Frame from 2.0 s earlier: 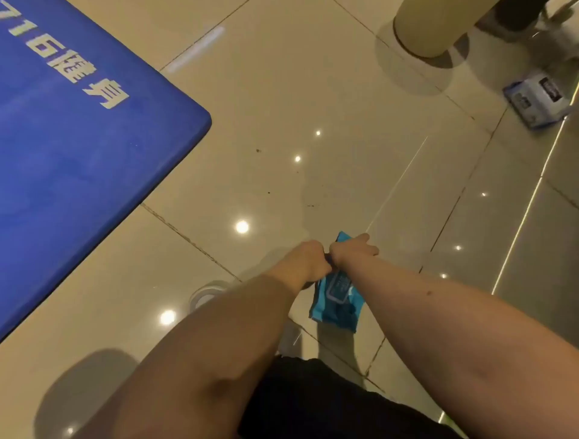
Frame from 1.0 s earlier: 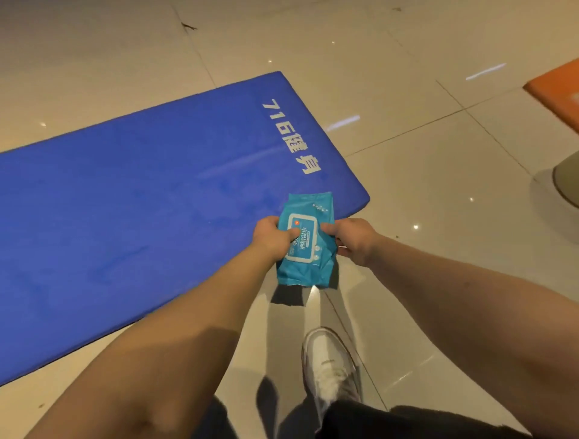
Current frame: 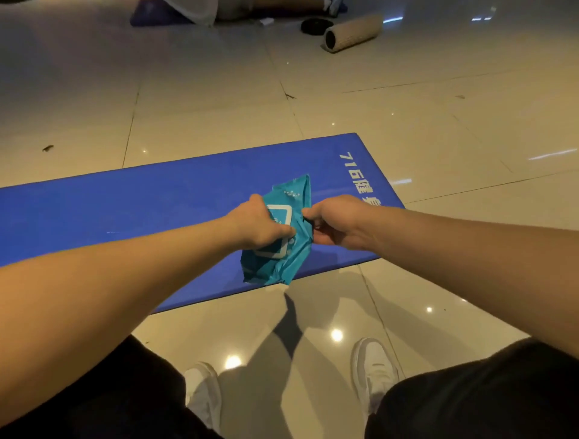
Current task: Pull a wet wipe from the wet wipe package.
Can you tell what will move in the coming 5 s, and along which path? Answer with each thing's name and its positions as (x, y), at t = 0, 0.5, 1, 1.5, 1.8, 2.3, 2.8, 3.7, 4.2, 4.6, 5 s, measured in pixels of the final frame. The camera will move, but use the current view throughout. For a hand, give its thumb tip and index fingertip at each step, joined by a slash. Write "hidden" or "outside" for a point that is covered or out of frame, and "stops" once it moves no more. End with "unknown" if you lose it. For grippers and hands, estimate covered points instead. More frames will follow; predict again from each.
teal wet wipe package: (280, 232) (283, 243) (285, 246) (278, 242) (275, 225) (285, 223) (286, 223) (284, 225) (278, 222) (280, 232) (283, 237)
left hand: (296, 231)/(265, 226) (288, 229)/(270, 238) (263, 232)/(263, 235) (266, 227)/(267, 230) (257, 213)/(259, 218) (263, 211)/(265, 211) (269, 213)/(266, 209) (266, 214)/(266, 216) (255, 222)/(270, 210) (258, 228)/(272, 222) (266, 232)/(276, 224)
right hand: (302, 214)/(300, 218) (305, 235)/(308, 232) (318, 231)/(322, 223) (282, 244)/(283, 239) (280, 234)/(297, 249) (282, 229)/(302, 222) (300, 227)/(301, 224) (291, 221)/(295, 212) (283, 222)/(280, 213) (283, 229)/(286, 225) (285, 232)/(291, 229)

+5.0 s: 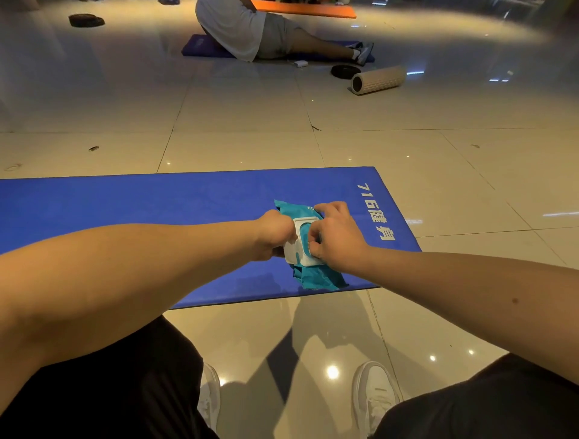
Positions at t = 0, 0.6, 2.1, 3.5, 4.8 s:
teal wet wipe package: (306, 244) (298, 246) (299, 235) (296, 228) (306, 234)
white wet wipe: hidden (304, 238) (310, 226) (317, 217) (333, 240)
left hand: (291, 238)/(302, 231) (279, 236)/(292, 235) (276, 225)/(287, 228) (278, 223)/(274, 212) (294, 223)/(286, 210)
right hand: (308, 240)/(312, 239) (305, 240)/(307, 242) (315, 209)/(320, 219) (323, 191)/(315, 208) (300, 225)/(327, 217)

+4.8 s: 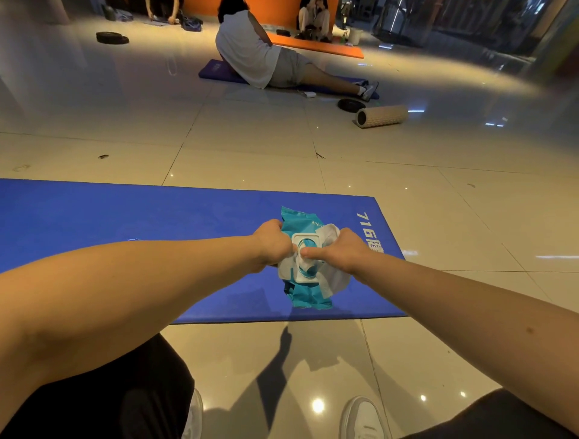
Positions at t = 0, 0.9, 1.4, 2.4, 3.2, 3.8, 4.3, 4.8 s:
teal wet wipe package: (306, 259) (306, 255) (313, 261) (301, 245) (301, 248) (333, 257) (427, 336) outside
white wet wipe: (332, 267) (338, 274) (341, 271) (335, 264) (332, 265) (364, 272) (447, 361) outside
left hand: (295, 248)/(288, 234) (294, 244)/(295, 233) (308, 242)/(306, 239) (292, 245)/(295, 239) (296, 245)/(297, 240) (321, 258)/(308, 240) (416, 331)/(408, 317) outside
right hand: (301, 250)/(327, 244) (306, 268)/(314, 256) (309, 250)/(330, 251) (316, 256)/(324, 251) (308, 252)/(322, 250) (351, 255)/(366, 254) (440, 346)/(450, 349) outside

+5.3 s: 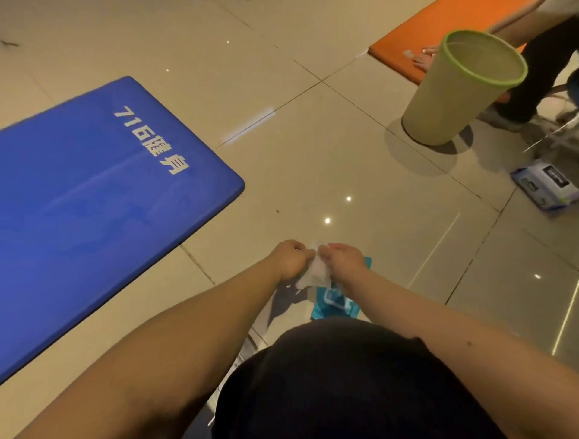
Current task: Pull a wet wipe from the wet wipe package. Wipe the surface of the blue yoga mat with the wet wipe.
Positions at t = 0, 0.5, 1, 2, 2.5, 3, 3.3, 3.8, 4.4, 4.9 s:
white wet wipe: (314, 271) (210, 250) (144, 207) (172, 216) (167, 213) (171, 216) (167, 218) (183, 209) (211, 187) (190, 202)
left hand: (316, 253)/(311, 259) (194, 225)/(189, 229) (107, 205)/(96, 180) (153, 201)/(144, 211) (143, 202)/(139, 215) (156, 206)/(162, 222) (155, 213)/(158, 220) (174, 218)/(179, 213) (159, 244)/(139, 226) (161, 246)/(138, 224)
right hand: (319, 250)/(320, 251) (216, 228)/(221, 222) (157, 191)/(172, 190) (177, 217)/(183, 216) (173, 201)/(178, 197) (172, 207)/(172, 207) (179, 209)/(189, 212) (188, 208)/(189, 211) (198, 217)/(201, 191) (186, 231)/(185, 209)

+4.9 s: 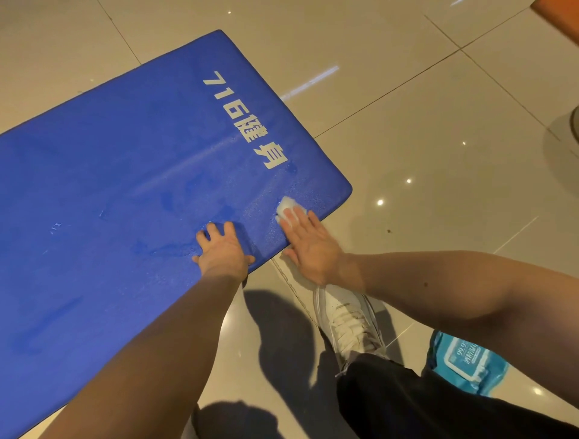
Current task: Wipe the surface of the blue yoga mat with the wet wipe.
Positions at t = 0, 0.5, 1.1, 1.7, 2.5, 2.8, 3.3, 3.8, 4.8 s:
white wet wipe: (290, 211) (321, 184) (263, 222) (285, 185) (310, 154) (252, 194) (281, 155) (299, 144) (297, 164)
right hand: (284, 247)/(282, 217) (321, 209)/(324, 183) (274, 255)/(265, 231) (280, 215)/(281, 191) (299, 182)/(308, 159) (260, 227)/(253, 207) (275, 190)/(279, 167) (300, 166)/(302, 144) (296, 194)/(298, 172)

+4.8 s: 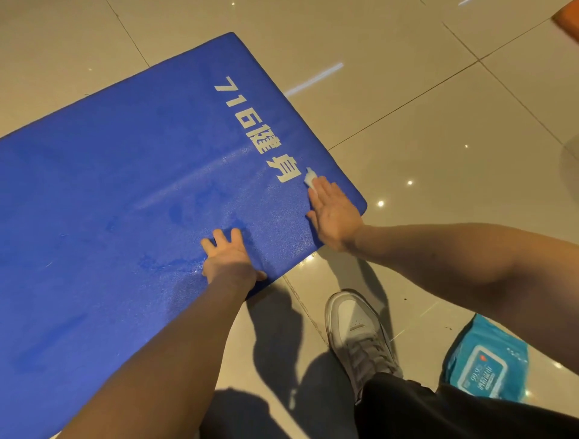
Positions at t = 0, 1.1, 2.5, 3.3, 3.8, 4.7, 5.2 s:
white wet wipe: (312, 179) (311, 223) (285, 168) (267, 168) (309, 131) (283, 132) (281, 118)
left hand: (266, 276)/(235, 237) (246, 255)/(226, 243) (233, 220)/(198, 182) (232, 221)/(199, 182) (233, 220)/(199, 183) (231, 222)/(197, 180) (231, 220)/(196, 179)
right hand: (310, 211)/(312, 187) (290, 207)/(311, 210) (272, 196)/(279, 169) (263, 200)/(265, 169) (299, 154)/(311, 131) (272, 155)/(284, 132) (279, 141)/(282, 115)

